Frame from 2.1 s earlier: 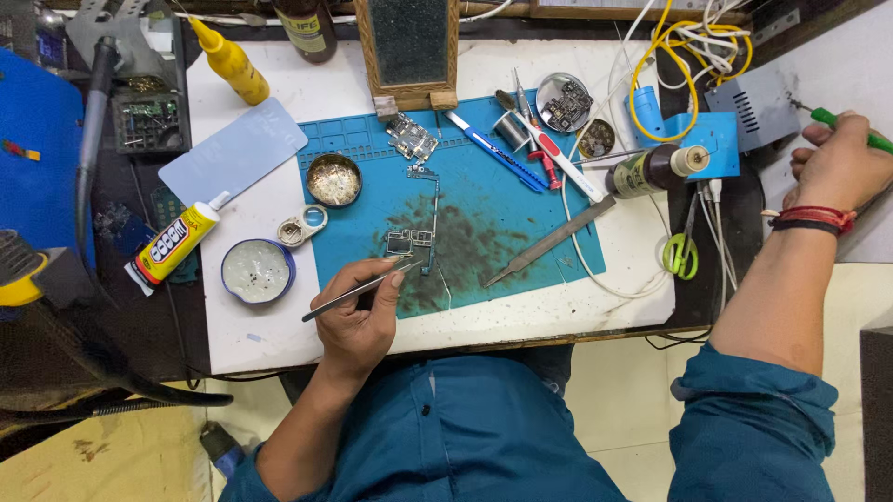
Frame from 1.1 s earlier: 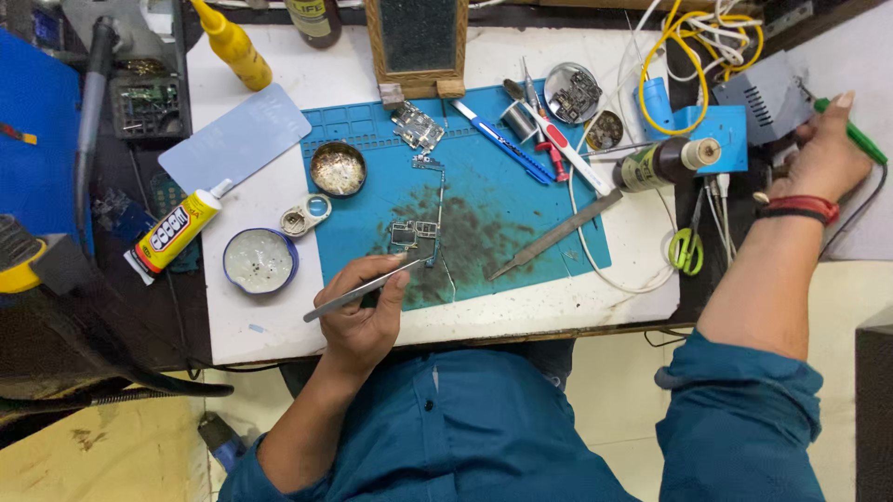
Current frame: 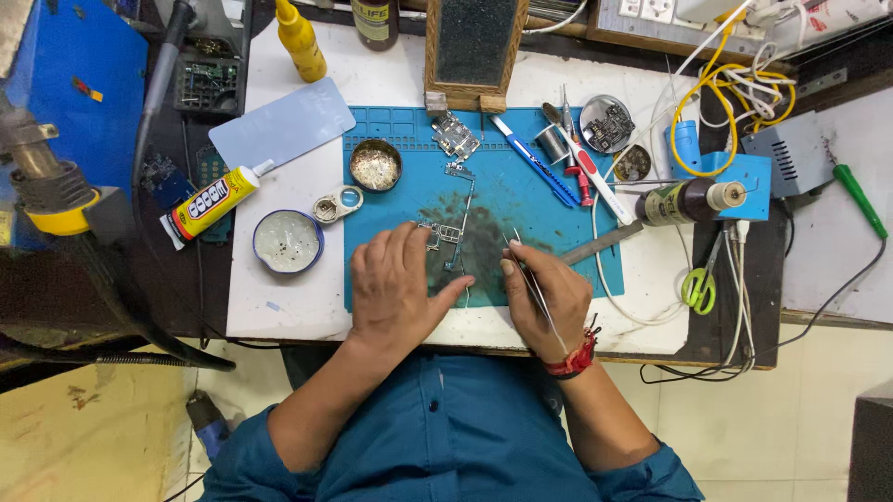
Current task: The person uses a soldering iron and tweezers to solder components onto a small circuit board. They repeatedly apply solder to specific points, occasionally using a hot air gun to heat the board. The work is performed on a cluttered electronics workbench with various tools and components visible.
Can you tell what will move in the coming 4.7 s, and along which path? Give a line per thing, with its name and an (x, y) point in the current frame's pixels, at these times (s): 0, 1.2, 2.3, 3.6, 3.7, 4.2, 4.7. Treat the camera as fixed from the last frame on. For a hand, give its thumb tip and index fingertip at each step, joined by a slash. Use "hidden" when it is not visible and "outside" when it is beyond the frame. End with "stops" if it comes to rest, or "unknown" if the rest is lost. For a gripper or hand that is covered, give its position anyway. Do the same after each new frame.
metal tweezers: (539, 291) (450, 280) (469, 352) (520, 296) (513, 296) (542, 265) (518, 229)
small L-shaped circuit board: (446, 230) (446, 222) (475, 260) (466, 247) (461, 243) (439, 242) (439, 242)
black and yellow hot air gun: (63, 216) (63, 216) (367, 221) (396, 283) (394, 278) (413, 185) (405, 181)
left hand: (469, 283)/(425, 232) (85, 320)/(23, 325) (321, 345)/(282, 326) (389, 279)/(371, 273) (366, 275)/(354, 271) (408, 91)/(390, 123) (387, 93)/(375, 126)
right hand: (507, 262)/(513, 245) (427, 256)/(431, 240) (445, 349)/(441, 343) (502, 281)/(499, 265) (498, 281)/(491, 266) (522, 253)/(532, 223) (495, 233)/(496, 211)

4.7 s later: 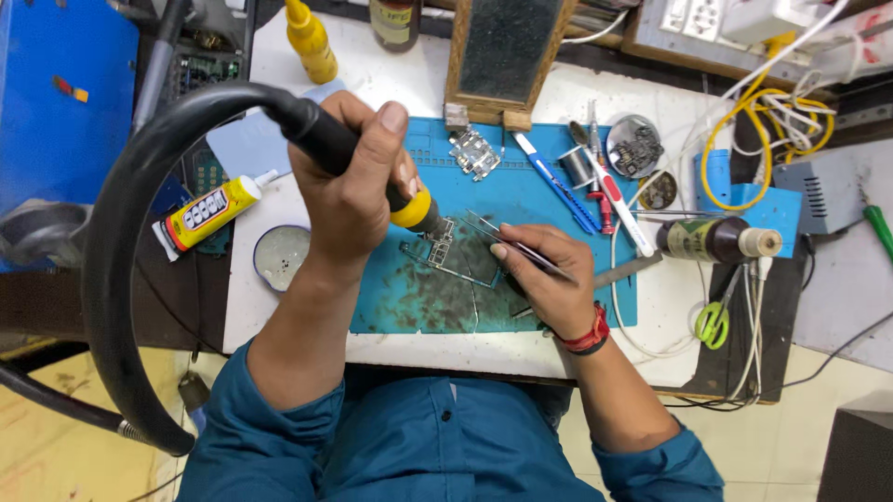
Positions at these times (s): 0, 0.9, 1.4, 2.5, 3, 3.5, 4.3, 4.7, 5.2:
metal tweezers: (525, 251) (513, 263) (508, 263) stops
right hand: (499, 253)/(502, 230) (486, 262)/(488, 246) stops

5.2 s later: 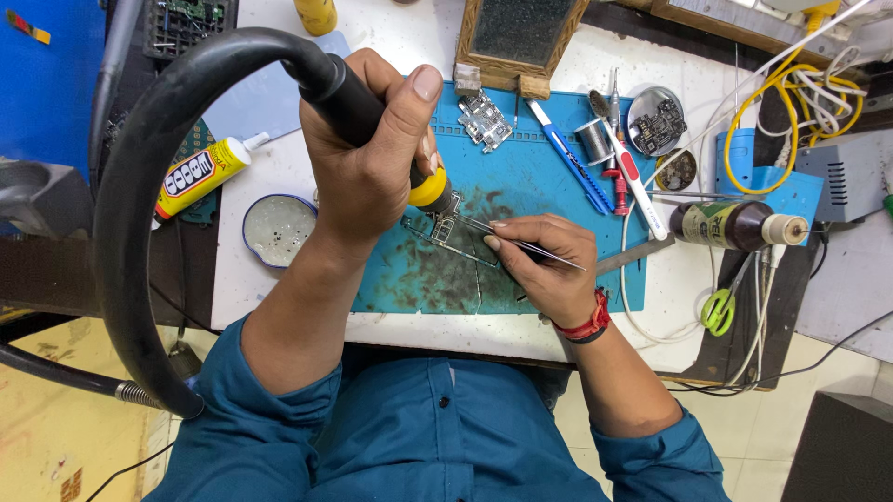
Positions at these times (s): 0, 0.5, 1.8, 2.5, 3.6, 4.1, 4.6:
metal tweezers: (519, 241) (518, 241) (537, 241) (557, 220) (546, 246) (566, 248) (515, 314)
black and yellow hot air gun: (427, 184) (428, 184) (421, 181) (417, 180) outside outside outside
round blue tin of white flux paste: (280, 230) (280, 230) (280, 230) (280, 230) (280, 230) (277, 240) (419, 297)
left hand: (429, 81)/(405, 128) (430, 84)/(406, 131) (414, 76)/(397, 127) (390, 82)/(374, 120) outside/(68, 273) (321, 274)/(229, 230) (431, 333)/(392, 273)
right hand: (494, 243)/(496, 226) (494, 242)/(497, 225) (503, 238)/(509, 223) (529, 217)/(536, 202) (519, 239)/(531, 224) (544, 239)/(557, 224) (504, 320)/(511, 302)

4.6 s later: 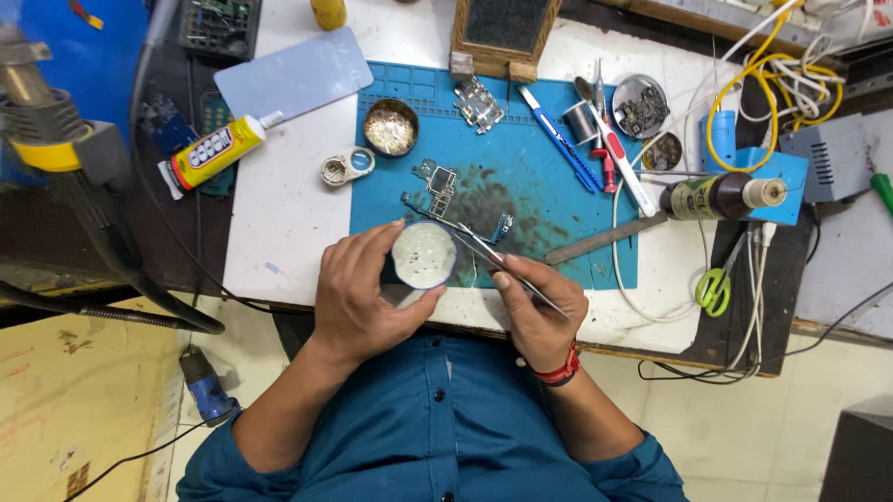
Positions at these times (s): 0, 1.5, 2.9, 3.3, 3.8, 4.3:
metal tweezers: (512, 272) (502, 270) (497, 269) (550, 232) (531, 190) (530, 190)
round blue tin of white flux paste: (423, 255) (430, 255) (430, 255) (338, 231) (293, 210) (293, 210)
left hand: (434, 290)/(398, 226) (444, 286)/(406, 223) (442, 288)/(405, 225) (368, 259)/(309, 205) (402, 260)/(375, 223) (453, 220)/(440, 191)
right hand: (503, 279)/(508, 260) (485, 272)/(491, 258) (484, 274)/(488, 259) (540, 237)/(543, 223) (510, 191)/(509, 182) (509, 192)/(510, 183)

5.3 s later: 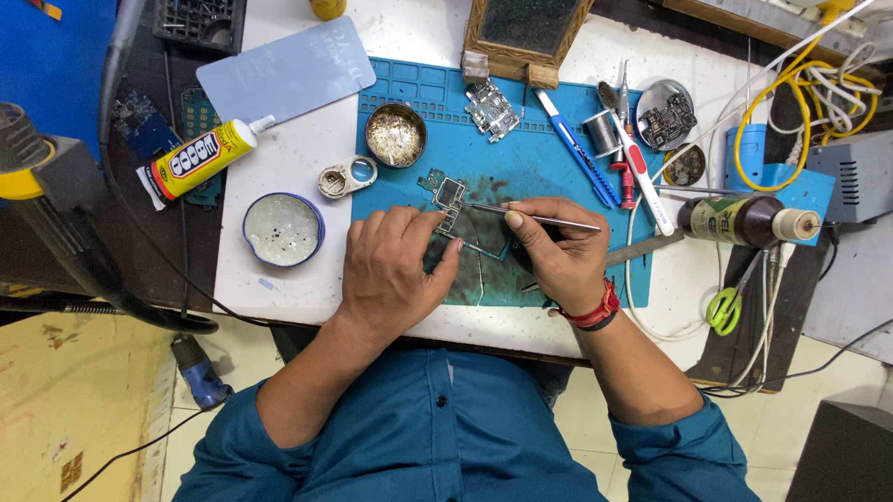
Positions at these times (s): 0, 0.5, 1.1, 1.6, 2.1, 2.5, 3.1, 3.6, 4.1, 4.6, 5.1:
metal tweezers: (536, 218) (529, 217) (550, 235) (541, 297) (540, 268) (530, 273) stops
small L-shaped circuit board: (452, 218) (449, 218) (454, 229) (459, 247) stops
left hand: (454, 247)/(439, 214) (453, 246)/(438, 214) (460, 261)/(437, 197) (453, 278)/(449, 237) (461, 274)/(454, 239) stops
right hand: (513, 219)/(513, 208) (510, 220)/(509, 210) (528, 238)/(529, 211) (528, 293)/(534, 272) (523, 260)/(523, 242) (515, 265)/(519, 255) (514, 264)/(518, 255) stops

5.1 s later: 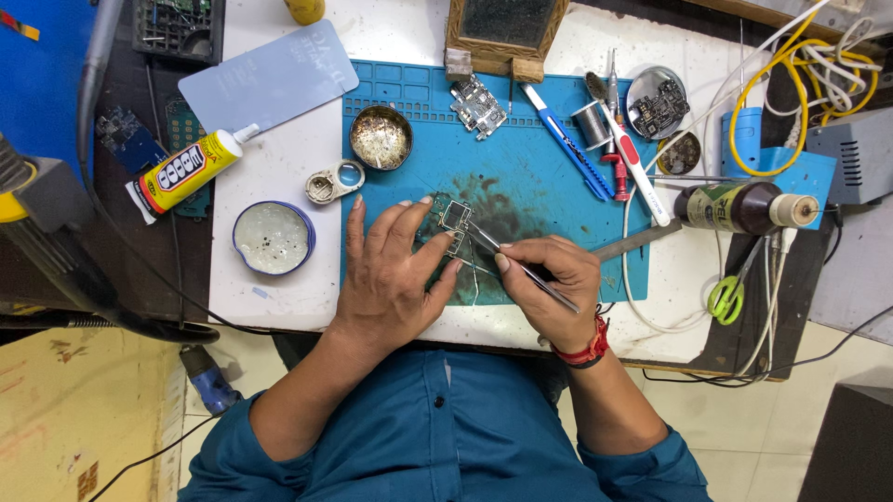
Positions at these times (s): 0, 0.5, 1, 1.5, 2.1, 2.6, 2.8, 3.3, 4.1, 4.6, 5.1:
green soldering iron: outside outside outside outside outside outside outside outside outside outside (536, 290)
metal tweezers: (520, 265) (522, 264) (523, 262) (523, 264) (525, 265) (526, 264) (526, 266) (506, 328) (412, 298) (372, 282) (394, 254)
left hand: (457, 267)/(447, 238) (458, 266)/(445, 237) (458, 266)/(447, 237) (457, 266)/(447, 237) (457, 266)/(447, 237) (457, 266)/(447, 237) (457, 265)/(446, 236) (460, 300)/(479, 283) (442, 298)/(437, 288) (414, 269)/(406, 260) (433, 246)/(434, 233)
right hand: (504, 262)/(507, 250) (505, 259)/(507, 248) (504, 259)/(508, 248) (506, 257)/(508, 248) (506, 258)/(508, 248) (508, 259)/(509, 249) (509, 258)/(511, 251) (473, 321)/(492, 308) outside outside (522, 281)/(529, 272)

